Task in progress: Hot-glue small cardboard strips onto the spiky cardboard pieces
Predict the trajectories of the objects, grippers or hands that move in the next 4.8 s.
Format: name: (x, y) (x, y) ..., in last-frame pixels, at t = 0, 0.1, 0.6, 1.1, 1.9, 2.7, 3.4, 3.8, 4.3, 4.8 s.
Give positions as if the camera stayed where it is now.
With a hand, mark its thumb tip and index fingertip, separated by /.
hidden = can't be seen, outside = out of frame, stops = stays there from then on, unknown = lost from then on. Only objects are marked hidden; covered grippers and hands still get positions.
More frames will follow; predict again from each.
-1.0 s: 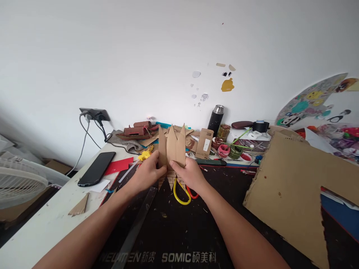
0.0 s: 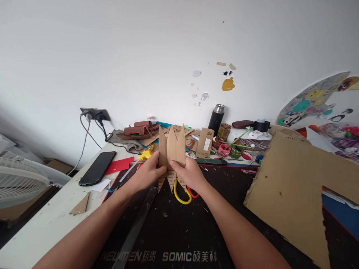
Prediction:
spiky cardboard piece: (172, 157) (172, 157) (171, 158) (172, 158) (166, 161) (166, 166) (161, 173) (160, 171) (162, 167) (162, 167)
left hand: (166, 167)/(165, 162) (166, 170)/(165, 163) (167, 160)/(160, 164) (167, 168)/(166, 162) (165, 149)/(164, 157) (170, 165)/(171, 162) (169, 166)/(169, 164) (172, 162)/(169, 163) (174, 162)/(174, 159) (176, 161)/(174, 159)
right hand: (170, 161)/(169, 161) (170, 161)/(169, 160) (168, 162)/(167, 161) (170, 161)/(169, 160) (164, 168)/(165, 170) (172, 157)/(174, 161) (170, 158)/(175, 165) (170, 158)/(175, 165) (173, 156)/(178, 163) (174, 156)/(180, 164)

